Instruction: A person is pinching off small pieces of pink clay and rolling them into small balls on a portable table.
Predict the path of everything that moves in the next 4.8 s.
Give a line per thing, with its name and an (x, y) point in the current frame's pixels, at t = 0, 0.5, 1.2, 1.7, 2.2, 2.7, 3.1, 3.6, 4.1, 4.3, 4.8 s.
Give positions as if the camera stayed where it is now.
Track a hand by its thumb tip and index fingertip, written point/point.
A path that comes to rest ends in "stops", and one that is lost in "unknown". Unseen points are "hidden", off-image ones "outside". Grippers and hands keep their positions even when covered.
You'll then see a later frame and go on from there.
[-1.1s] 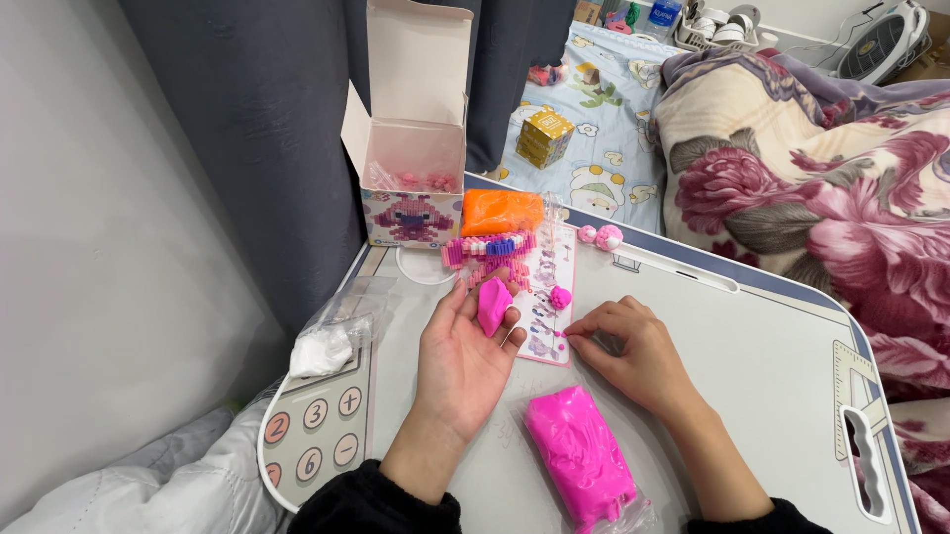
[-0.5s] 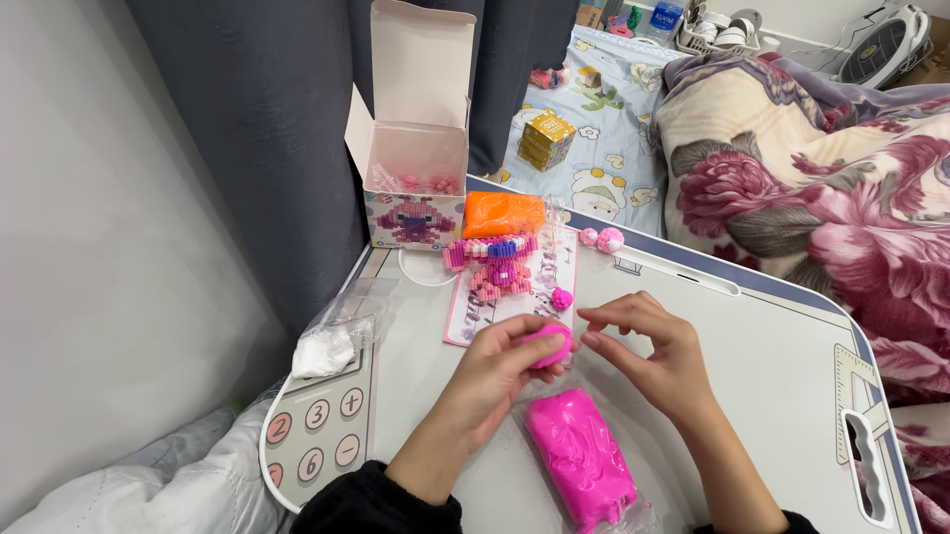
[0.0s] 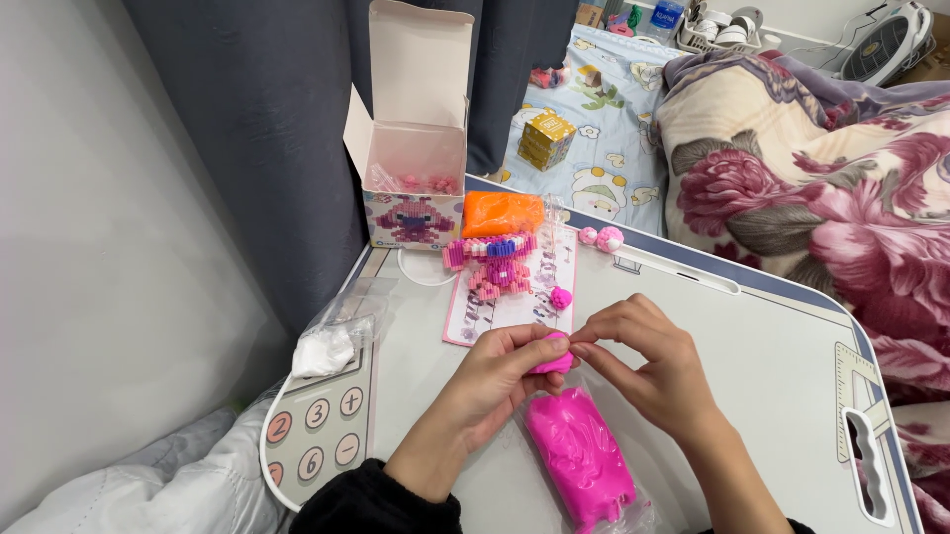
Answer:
pink clay lump: (554, 353) (525, 317) (523, 316) (546, 343) (531, 319) (517, 313) (515, 312) (510, 312) (518, 314) (523, 313) (527, 314)
left hand: (567, 342)/(570, 347) (502, 298)/(527, 305) (509, 295)/(524, 303) (565, 339)/(570, 327) (512, 298)/(534, 300) (483, 290)/(522, 291) (479, 287)/(515, 294) (477, 288)/(510, 296) (487, 287)/(524, 292) (489, 288)/(526, 294) (492, 289)/(535, 287)
right hand: (575, 350)/(577, 345) (505, 380)/(507, 373) (515, 387)/(507, 375) (570, 335)/(563, 320) (514, 382)/(514, 377) (508, 408)/(490, 397) (538, 399)/(489, 378) (558, 378)/(498, 375) (505, 380)/(494, 367) (506, 367)/(508, 356) (515, 354)/(513, 353)

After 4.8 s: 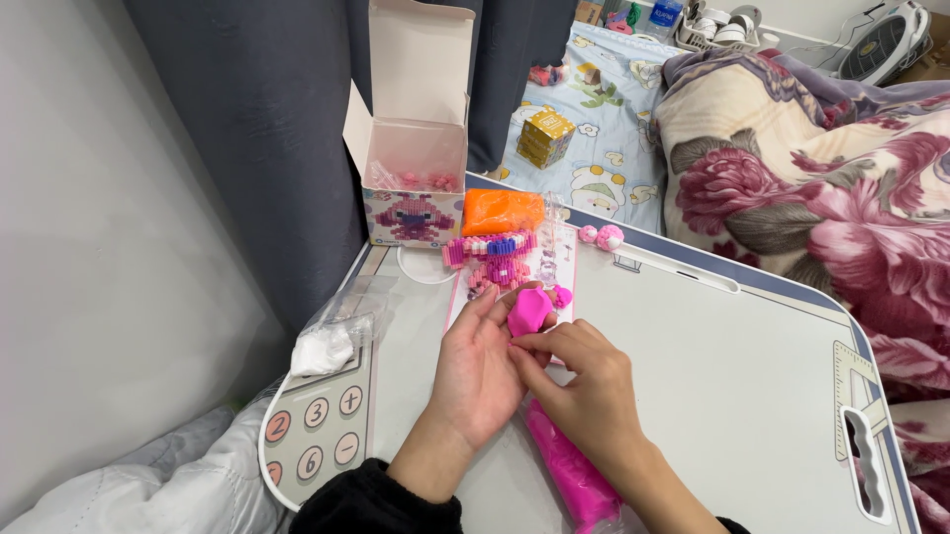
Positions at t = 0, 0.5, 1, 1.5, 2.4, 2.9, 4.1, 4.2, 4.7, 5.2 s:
pink clay lump: (528, 311) (507, 307) (514, 311) (547, 342) (538, 324) (535, 328) (521, 301) stops
tiny pink clay ball: (509, 343) (568, 330) (568, 330) (568, 330) (568, 330) (568, 330) hidden hidden hidden hidden
tiny pink clay ball: hidden hidden hidden hidden (580, 335) (609, 310) hidden hidden (487, 356) hidden
left hand: (494, 287)/(536, 285) (470, 285)/(504, 280) (490, 288)/(517, 282) (565, 332)/(568, 328) (542, 312)/(543, 304) (538, 315)/(543, 309) (472, 277)/(516, 283) stops
right hand: (517, 352)/(515, 351) (586, 326)/(584, 315) (582, 331)/(578, 318) (579, 342)/(571, 324) (584, 330)/(571, 339) (608, 312)/(597, 328) (517, 380)/(481, 368) (537, 369)/(491, 375) (551, 352)/(503, 351) (510, 387)/(478, 370)

